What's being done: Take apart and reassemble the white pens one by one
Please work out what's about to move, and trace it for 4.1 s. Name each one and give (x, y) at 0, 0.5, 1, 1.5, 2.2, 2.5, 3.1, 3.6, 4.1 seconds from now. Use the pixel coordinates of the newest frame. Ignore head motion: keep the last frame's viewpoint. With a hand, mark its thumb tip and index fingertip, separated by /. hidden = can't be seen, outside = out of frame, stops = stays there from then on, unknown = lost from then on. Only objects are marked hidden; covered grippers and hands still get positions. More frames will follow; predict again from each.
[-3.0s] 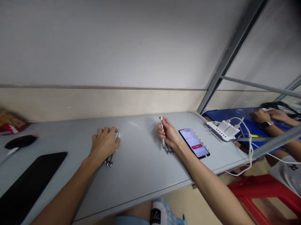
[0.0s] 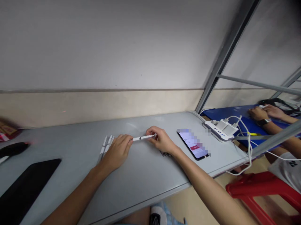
left hand: (133, 142)/(134, 144) (134, 143)/(134, 142) (131, 141)/(134, 140) (130, 140)/(134, 138) (134, 143)/(135, 143) (133, 143)/(135, 144) (134, 142)/(134, 145) (132, 142)/(133, 145) (131, 144)/(128, 152)
right hand: (147, 140)/(146, 135) (148, 138)/(145, 139) (151, 137)/(147, 135) (155, 133)/(150, 132) (149, 134)/(145, 139) (150, 134)/(150, 143) (150, 135)/(151, 143) (147, 143)/(145, 136) (145, 143)/(142, 141)

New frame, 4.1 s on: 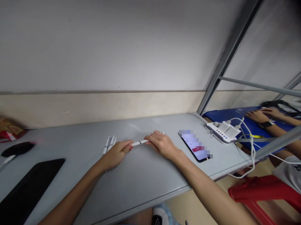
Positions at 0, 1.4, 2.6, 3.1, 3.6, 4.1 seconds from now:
white pen with grey grip: (137, 143) (167, 134) (161, 133) (157, 141) (157, 145) (158, 148)
white pen with grey grip: (113, 144) (113, 144) (113, 144) (114, 154) (115, 156) (115, 157)
left hand: (133, 145)/(130, 153) (116, 140)/(116, 137) (117, 139)/(115, 139) (119, 140)/(116, 137) (122, 143)/(120, 140) (120, 146)/(120, 142)
right hand: (147, 144)/(144, 142) (165, 121)/(164, 118) (163, 123)/(159, 119) (153, 133)/(153, 129) (153, 137)/(155, 132) (163, 127)/(162, 127)

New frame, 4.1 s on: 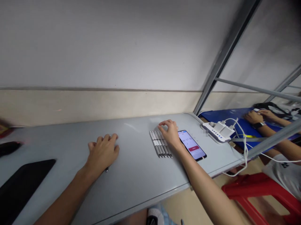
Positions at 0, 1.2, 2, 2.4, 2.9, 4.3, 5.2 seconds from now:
white pen with grey grip: (111, 156) (136, 139) (133, 142) (134, 140) (137, 141) (139, 135) (136, 140)
left hand: (116, 145)/(116, 141) (132, 142)/(133, 143) (124, 144)/(126, 149) (129, 141)/(128, 146) (132, 144)/(133, 143) (128, 141)/(132, 140) (132, 143)/(133, 145)
right hand: (160, 126)/(159, 126) (148, 132)/(149, 142) (145, 139)/(146, 145) (144, 140)/(143, 139) (145, 142)/(143, 137) (152, 134)/(148, 133) (145, 139)/(143, 139)

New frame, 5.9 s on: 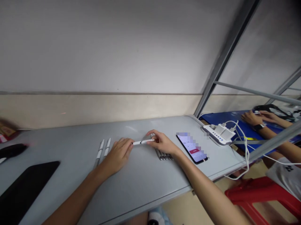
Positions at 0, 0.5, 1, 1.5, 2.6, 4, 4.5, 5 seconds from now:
white pen with grey grip: (138, 143) (137, 144) (137, 145) (137, 144) (161, 140) (163, 138) (161, 140) (161, 140)
left hand: (134, 146)/(135, 147) (134, 147)/(135, 149) (133, 146)/(135, 150) (131, 146)/(128, 154) (131, 145)/(131, 147) (110, 142)/(107, 140) (111, 144)/(109, 141) (114, 144)/(111, 141)
right hand: (148, 142)/(147, 139) (149, 140)/(149, 148) (149, 141)/(150, 151) (146, 145)/(142, 143) (157, 129)/(153, 123) (160, 125)/(158, 121) (157, 126)/(155, 123) (157, 126)/(156, 123)

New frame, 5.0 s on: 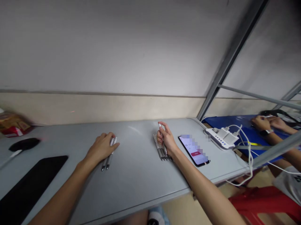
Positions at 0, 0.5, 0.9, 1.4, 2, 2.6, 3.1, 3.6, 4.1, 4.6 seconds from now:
white pen with grey grip: (163, 139) (160, 139) (155, 143) (155, 146) (156, 150) stops
white pen with grey grip: (111, 153) (111, 153) (111, 153) (111, 153) (116, 151) (145, 139) (144, 138) (142, 139) (147, 139) (143, 139)
left hand: (118, 143)/(115, 139) (118, 140)/(115, 139) (119, 140)/(115, 137) (118, 139)/(117, 137) (116, 141)/(112, 143) (139, 145)/(139, 147) (137, 144)/(137, 144) (130, 142)/(131, 147) (134, 142)/(134, 147) (136, 144)/(136, 145)
right hand: (160, 127)/(159, 123) (158, 127)/(156, 126) (151, 132)/(151, 132) (152, 134)/(153, 131) (153, 136)/(153, 133) (142, 144)/(141, 139) (150, 137)/(152, 146) (148, 138)/(150, 148) (149, 139)/(148, 140) (150, 142)/(148, 135)

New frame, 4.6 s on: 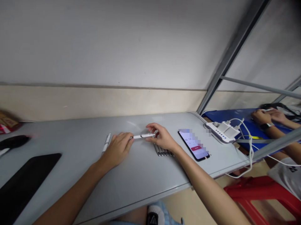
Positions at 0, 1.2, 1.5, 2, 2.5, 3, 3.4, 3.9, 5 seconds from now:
white pen with grey grip: (139, 136) (141, 134) (140, 135) (139, 138) (139, 133) (139, 134) (139, 135) (139, 136) (166, 132)
left hand: (134, 140)/(134, 141) (131, 138)/(135, 137) (132, 139)/(135, 138) (133, 140)/(135, 141) (131, 137)/(129, 132) (128, 132)/(131, 135) (132, 135)/(130, 139) (128, 137)/(129, 142) (115, 135)/(112, 133)
right hand: (148, 138)/(147, 131) (157, 131)/(153, 130) (152, 135)/(148, 133) (148, 136)/(149, 143) (151, 131)/(152, 139) (150, 131)/(151, 138) (150, 132)/(152, 139) (149, 132)/(153, 142) (166, 117)/(165, 117)

